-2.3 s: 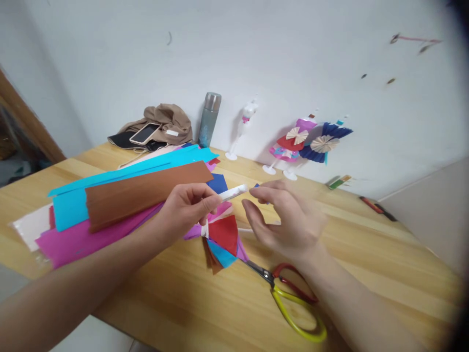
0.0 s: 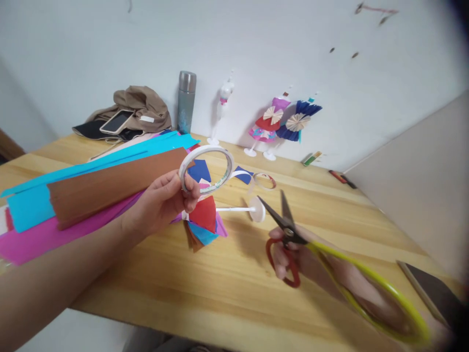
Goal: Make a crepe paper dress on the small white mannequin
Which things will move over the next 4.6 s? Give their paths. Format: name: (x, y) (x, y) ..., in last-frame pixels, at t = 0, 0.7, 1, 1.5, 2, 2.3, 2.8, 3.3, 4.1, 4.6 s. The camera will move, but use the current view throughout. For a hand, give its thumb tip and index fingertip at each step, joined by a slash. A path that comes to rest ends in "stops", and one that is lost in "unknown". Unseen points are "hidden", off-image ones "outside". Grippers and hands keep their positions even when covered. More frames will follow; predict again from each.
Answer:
white tape roll: (206, 170) (211, 178) (185, 154) (181, 163) (181, 168) (179, 166) (179, 166) (182, 171) (185, 171) (186, 170)
scissors with red and yellow handles: (304, 244) (274, 222) (266, 227) (253, 236) (239, 244) stops
small white mannequin with multicolored paper skirt: (204, 211) (204, 211) (204, 211) (204, 211) (194, 218) (191, 219) (194, 219) (202, 220) stops
red crepe paper skirt panel: (204, 214) (204, 214) (204, 214) (204, 214) hidden hidden hidden (208, 224) stops
thin white tape strip: (243, 173) (232, 189) (227, 196) stops
left hand: (188, 178)/(191, 189) (184, 184)/(192, 197) (172, 157)/(175, 172) (173, 162)/(176, 175) (177, 168)/(178, 181) (180, 173)/(180, 184) (180, 174)/(180, 184) (183, 176)/(182, 186) stops
right hand: (293, 235)/(280, 256) (275, 212)/(255, 218) unknown

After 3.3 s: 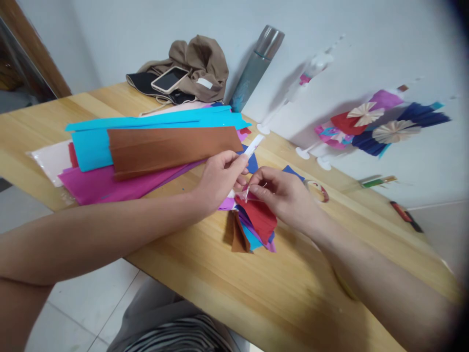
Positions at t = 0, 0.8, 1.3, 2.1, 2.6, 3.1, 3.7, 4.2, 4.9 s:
white tape roll: (251, 151) (255, 151) (257, 151) (258, 152) stops
dark blue crepe paper skirt panel: (255, 218) (255, 218) (255, 218) (255, 218) (255, 218) (255, 218) (251, 215) (248, 212) (248, 209)
red crepe paper skirt panel: (260, 218) (261, 218) (261, 218) (261, 218) (255, 200) (262, 198) stops
left hand: (246, 156)/(247, 168) (250, 158)/(251, 171) (249, 159)/(251, 171) (251, 160)/(252, 172) stops
right hand: (248, 186)/(253, 193) (254, 184)/(256, 193) (275, 192)/(253, 186) (259, 188)/(252, 192) (260, 203)/(254, 206) (254, 193)/(252, 200) (253, 224)/(255, 223) (249, 219)/(250, 218) (250, 215)/(249, 215)

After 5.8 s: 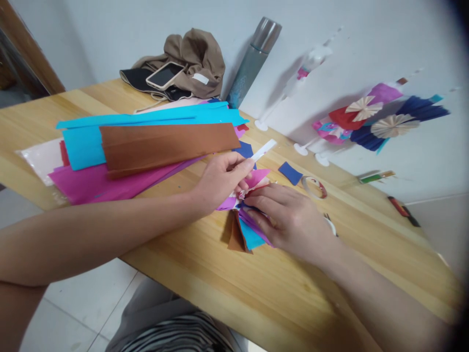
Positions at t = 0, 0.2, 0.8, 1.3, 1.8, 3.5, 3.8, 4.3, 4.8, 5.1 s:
white tape roll: (260, 154) (260, 154) (260, 155) (260, 154) (261, 154) (244, 147) (243, 141) (252, 135) (270, 144) (282, 159)
dark blue crepe paper skirt panel: (248, 208) (247, 206) (261, 203) (271, 196) (312, 178) (243, 216) (242, 217) (284, 223) (350, 162) (376, 174)
left hand: (252, 161)/(252, 175) (252, 162)/(252, 176) (253, 162)/(252, 176) (252, 163)/(252, 176) (253, 162)/(253, 176) (240, 142)/(244, 157) (238, 134)/(242, 147) (253, 137)/(248, 157) (277, 157)/(258, 170) (286, 161)/(274, 176)
right hand: (245, 209)/(243, 206) (246, 209)/(242, 206) (250, 199)/(246, 206) (250, 195)/(250, 201) (301, 171)/(296, 179) (251, 220)/(243, 232) (251, 222)/(244, 232) (263, 220)/(263, 237) (324, 153)/(321, 158) (332, 157)/(323, 162)

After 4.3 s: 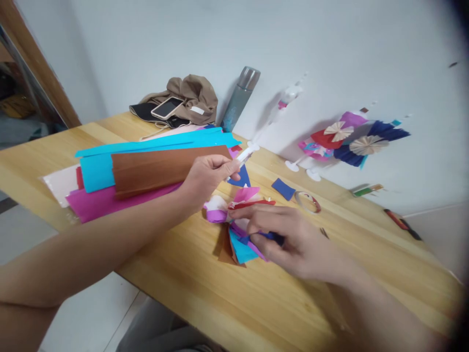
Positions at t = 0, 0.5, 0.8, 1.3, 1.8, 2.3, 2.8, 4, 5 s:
white tape roll: (240, 160) (253, 168) (263, 181) (274, 187) (266, 180) (259, 176) (260, 174) (257, 171) (238, 168)
dark blue crepe paper skirt panel: (268, 236) (304, 186) (314, 195) (314, 191) (332, 190) (292, 196) (278, 201) (256, 196) (249, 181)
left hand: (241, 162)/(239, 178) (260, 179)/(246, 190) (266, 182)/(258, 195) (278, 188)/(268, 205) (264, 194)/(272, 199) (266, 193)/(278, 197) (267, 193)/(269, 203) (257, 179)/(255, 193) (236, 147)/(242, 168)
right hand: (254, 234)/(254, 251) (295, 176)/(292, 181) (300, 180)/(292, 184) (305, 169)/(310, 175) (322, 167)/(331, 170) (280, 187)/(270, 188) (264, 203)/(260, 188) (281, 183)/(279, 184) (243, 246)/(244, 240)

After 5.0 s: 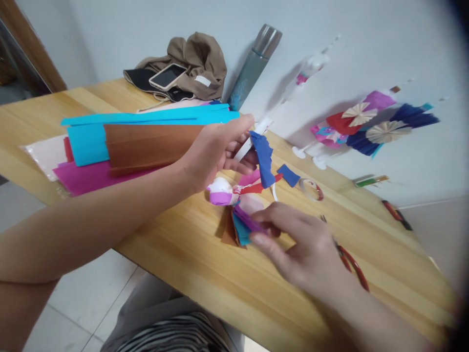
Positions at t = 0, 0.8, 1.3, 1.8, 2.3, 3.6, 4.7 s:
white tape roll: (251, 143) (246, 146) (241, 155) (238, 160) (240, 161) (242, 162) (251, 156)
dark blue crepe paper skirt panel: (263, 158) (256, 161) (251, 167) (253, 170) (251, 172) (252, 174) (262, 170)
red crepe paper skirt panel: (254, 188) (262, 198) (261, 203) (266, 204) (272, 206) (271, 203) (319, 159)
left hand: (251, 117)/(256, 143) (254, 124)/(253, 148) (244, 135)/(245, 158) (240, 144)/(244, 162) (238, 147)/(244, 163) (241, 147)/(244, 166) (255, 156)/(259, 169)
right hand: (249, 228)/(250, 222) (246, 200)/(245, 197) (247, 198)/(245, 203) (250, 197)/(250, 203) (255, 201)/(253, 206) (257, 203)/(263, 209) (296, 151)/(290, 152)

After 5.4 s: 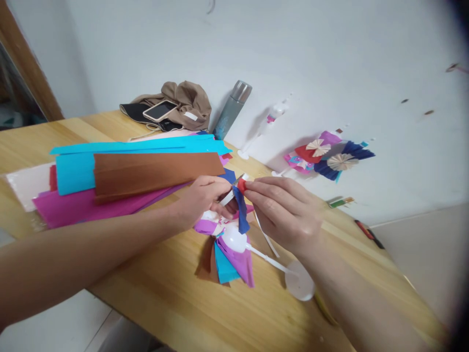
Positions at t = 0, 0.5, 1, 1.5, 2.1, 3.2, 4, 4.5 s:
white tape roll: (233, 192) (232, 193) (232, 194) (234, 194) (241, 191) (238, 177) (245, 180) (241, 182)
red crepe paper skirt panel: (243, 186) (250, 181) (243, 187) (243, 202) (250, 207) (255, 186) (259, 191) (270, 197)
left hand: (238, 189)/(236, 206) (240, 192)/(234, 207) (240, 192)/(234, 206) (241, 193)/(231, 208) (240, 192)/(234, 208) (244, 185)/(240, 193) (253, 197)/(248, 201) (243, 198)/(235, 203)
right hand: (251, 201)/(236, 200) (257, 194)/(245, 192) (250, 202)/(239, 199) (236, 221)/(236, 210) (261, 186)/(256, 187) (265, 214)/(253, 209) (273, 190)/(263, 180) (266, 196)/(264, 191)

